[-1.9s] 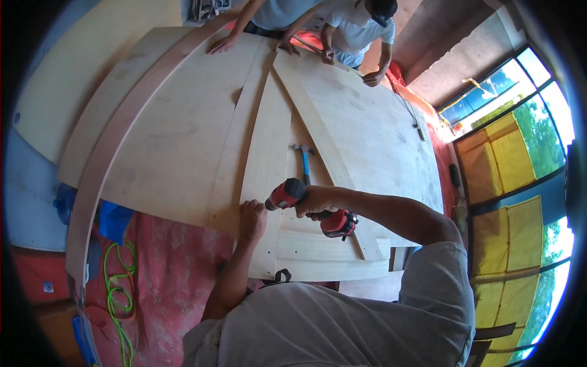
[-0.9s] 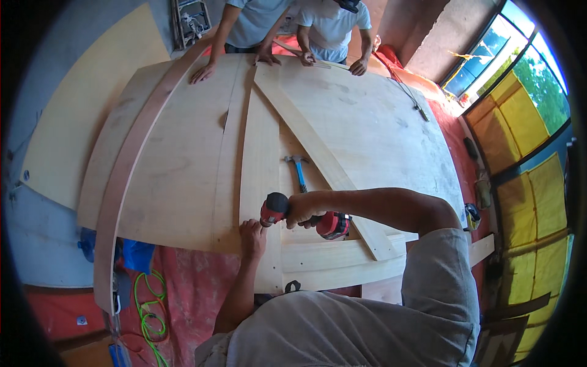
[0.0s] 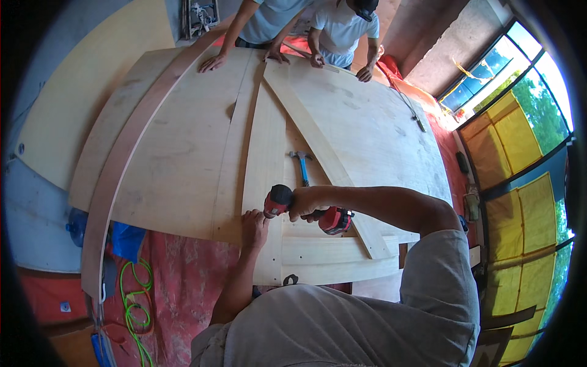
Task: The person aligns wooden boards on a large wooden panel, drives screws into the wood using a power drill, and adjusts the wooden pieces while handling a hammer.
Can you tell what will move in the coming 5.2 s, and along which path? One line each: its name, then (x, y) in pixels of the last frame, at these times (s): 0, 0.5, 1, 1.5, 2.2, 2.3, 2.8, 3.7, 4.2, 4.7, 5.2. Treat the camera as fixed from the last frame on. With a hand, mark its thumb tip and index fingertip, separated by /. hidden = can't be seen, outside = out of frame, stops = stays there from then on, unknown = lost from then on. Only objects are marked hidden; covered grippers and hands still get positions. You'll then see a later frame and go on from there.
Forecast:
red and black cordless drill: (302, 207) (305, 207) (305, 209) (315, 161) (296, 113) (296, 113) (305, 114) stops
triangular frame of pale wooden boards: (266, 158) (266, 158) (266, 158) (266, 158) (266, 158) (266, 158) (266, 158) (262, 165) (265, 170) stops
left hand: (267, 215)/(264, 215) (268, 215)/(264, 216) (268, 216)/(264, 215) (270, 217)/(266, 215) (265, 225)/(262, 223) (263, 226)/(260, 223) (257, 224)/(256, 222) (264, 221)/(257, 207) (245, 234)/(220, 231) (246, 232)/(239, 236) (244, 231)/(237, 233)
right hand: (295, 219)/(296, 214) (298, 219)/(298, 210) (294, 220)/(297, 214) (308, 170)/(305, 160) (295, 115)/(295, 107) (295, 116)/(295, 108) (327, 163)/(333, 150) (345, 197)/(351, 186) (348, 215)/(357, 200) stops

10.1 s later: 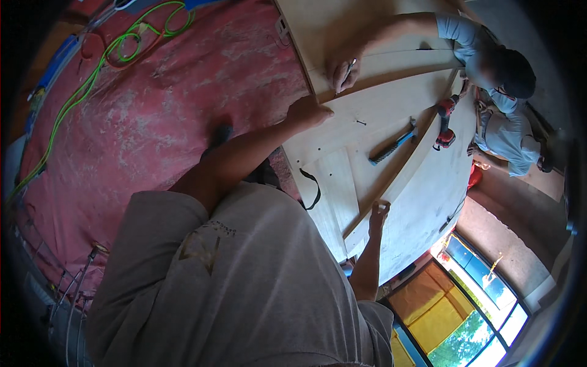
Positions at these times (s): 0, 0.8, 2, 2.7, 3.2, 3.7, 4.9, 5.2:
left hand: (331, 113)/(316, 107) (332, 113)/(317, 105) (325, 106)/(308, 101) (323, 105)/(308, 98) (327, 105)/(311, 100) (319, 98)/(303, 92) (320, 100)/(308, 92) (325, 103)/(311, 95)

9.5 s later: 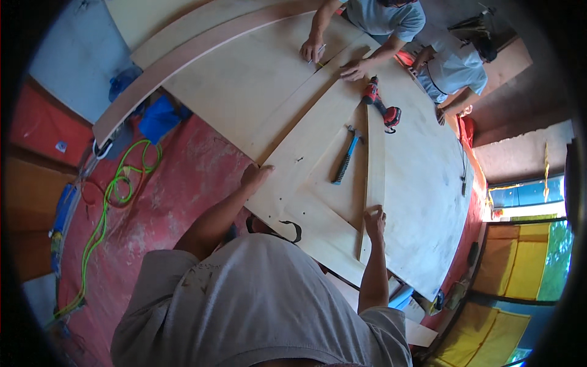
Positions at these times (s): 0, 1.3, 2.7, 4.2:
triangular frame of pale wooden boards: (317, 128) (317, 130) (309, 137) (315, 136)
right hand: (365, 213)/(379, 205) (364, 212)/(379, 204) (367, 203)/(380, 197) (346, 155)/(345, 154)

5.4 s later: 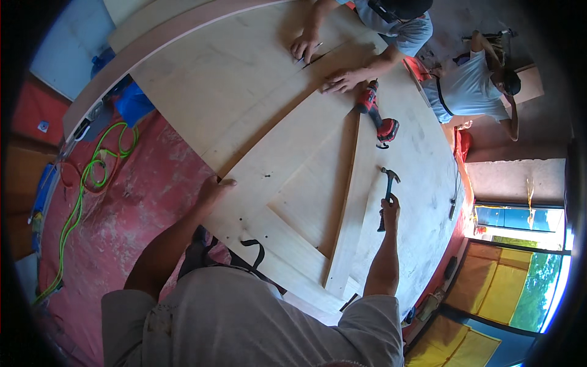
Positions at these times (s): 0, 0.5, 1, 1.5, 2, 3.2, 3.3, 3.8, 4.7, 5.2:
blue-handled claw hammer: (387, 195) (382, 200) (382, 200) (382, 200) (382, 200) hidden hidden (382, 203) (393, 202) (311, 215)
triangular frame of pale wooden boards: (292, 142) (292, 145) (294, 145) (296, 143) (297, 141) (305, 132) (295, 133) (297, 133) (302, 135) (303, 137)
left hand: (235, 181)/(227, 182) (237, 181)/(229, 179) (239, 181)/(228, 177) (239, 179)/(229, 181) (241, 179)/(228, 179) (231, 187)/(223, 189) (230, 187)/(223, 189) (227, 184)/(221, 185) (230, 185)/(224, 187) (244, 174)/(238, 173)
right hand: (383, 198)/(388, 192) (386, 203)/(392, 199) (343, 205)/(355, 195) (342, 204)/(355, 194) (343, 203)/(355, 193) (374, 75)/(383, 71) (373, 82)/(381, 74) (375, 204)/(385, 197) (391, 199)/(392, 203) (308, 211)/(313, 212)

